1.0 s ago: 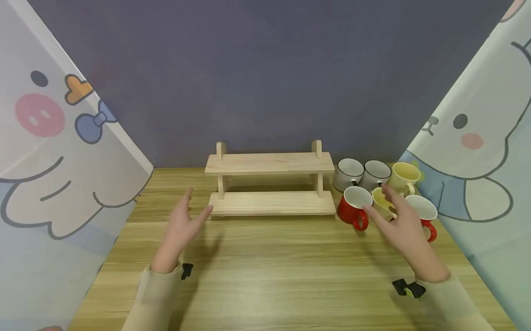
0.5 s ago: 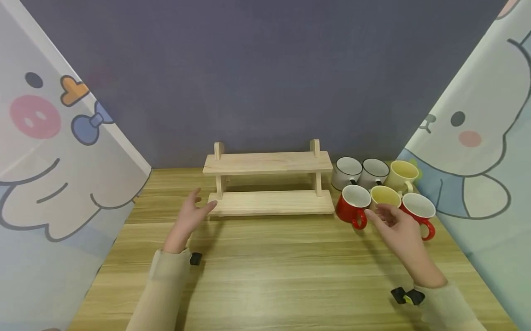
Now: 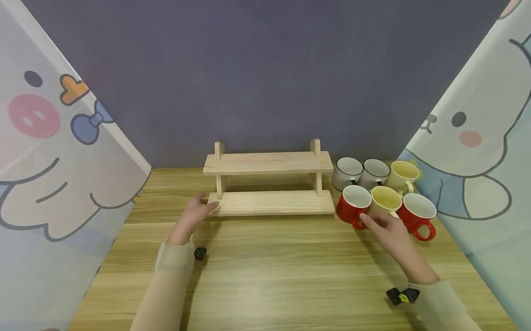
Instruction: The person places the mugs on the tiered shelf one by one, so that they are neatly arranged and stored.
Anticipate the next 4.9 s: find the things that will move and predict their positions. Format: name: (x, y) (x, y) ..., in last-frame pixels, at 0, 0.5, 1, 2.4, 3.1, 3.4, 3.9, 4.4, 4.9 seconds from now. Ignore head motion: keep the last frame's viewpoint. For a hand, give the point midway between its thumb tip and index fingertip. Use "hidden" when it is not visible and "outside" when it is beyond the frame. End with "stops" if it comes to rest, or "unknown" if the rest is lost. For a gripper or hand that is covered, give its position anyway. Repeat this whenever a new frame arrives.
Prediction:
red mug: (353, 204) (354, 204) (353, 203) (339, 186) (288, 168) (268, 160) (241, 149) (232, 148) (231, 147)
right hand: (367, 221) (362, 220) (360, 220) (348, 204) (291, 184) (266, 174) (232, 159) (219, 157) (219, 157)

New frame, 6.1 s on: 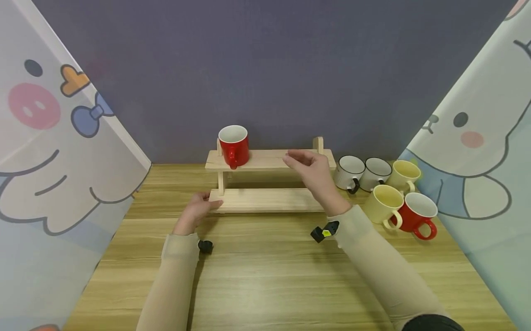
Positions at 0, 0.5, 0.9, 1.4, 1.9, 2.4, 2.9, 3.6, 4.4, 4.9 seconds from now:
yellow mug: (383, 204) (383, 204) (383, 204) (383, 204) (383, 204) (383, 204) (383, 204) (385, 204) (380, 200) (375, 189)
right hand: (285, 154) (319, 162) (345, 169) (377, 180) (404, 197) (412, 207) (401, 221) (393, 218) (385, 215) (381, 206)

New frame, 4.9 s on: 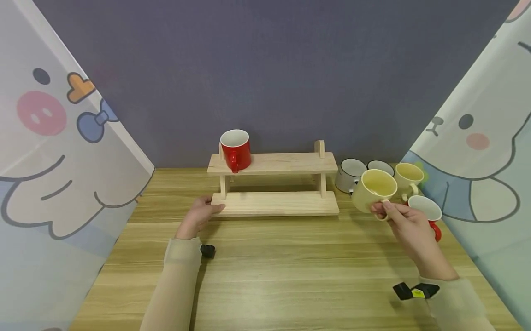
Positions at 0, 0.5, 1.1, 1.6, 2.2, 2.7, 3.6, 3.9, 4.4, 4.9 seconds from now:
yellow mug: (374, 191) (347, 178) (301, 158) (279, 149) (274, 147) stops
right hand: (383, 208) (354, 192) (303, 171) (276, 159) (267, 154) (264, 153) (265, 156) (269, 158) (283, 158) (298, 163)

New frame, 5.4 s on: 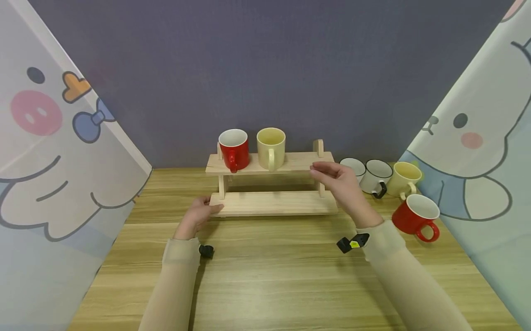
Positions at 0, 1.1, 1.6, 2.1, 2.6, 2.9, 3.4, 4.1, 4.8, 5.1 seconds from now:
right hand: (314, 169) (353, 181) (368, 185) (386, 191) (410, 200) (428, 203) (443, 213) (446, 225) (434, 233) (431, 233)

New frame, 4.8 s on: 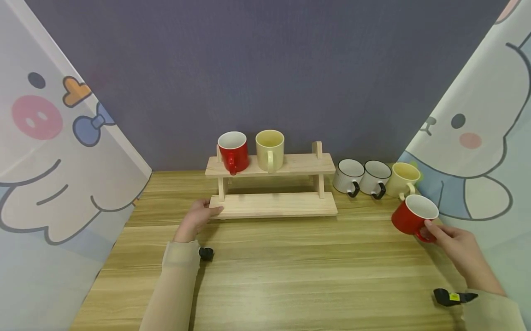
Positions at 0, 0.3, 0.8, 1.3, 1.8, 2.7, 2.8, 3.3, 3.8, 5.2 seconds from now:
red mug: (415, 215) (415, 215) (414, 215) (405, 214) (391, 205) (356, 181) (350, 177) (332, 161) (313, 152) (308, 148)
right hand: (433, 233) (430, 233) (428, 231) (418, 230) (405, 221) (368, 195) (361, 190) (338, 170) (317, 157) (305, 154)

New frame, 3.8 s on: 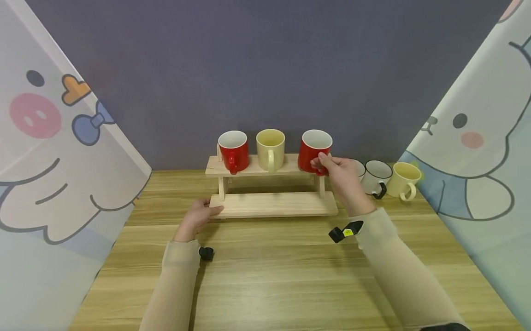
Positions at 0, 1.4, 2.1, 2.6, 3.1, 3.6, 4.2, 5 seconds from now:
right hand: (318, 157) (306, 154) (321, 158) (341, 162) (362, 166) (370, 174) (365, 182) (353, 184)

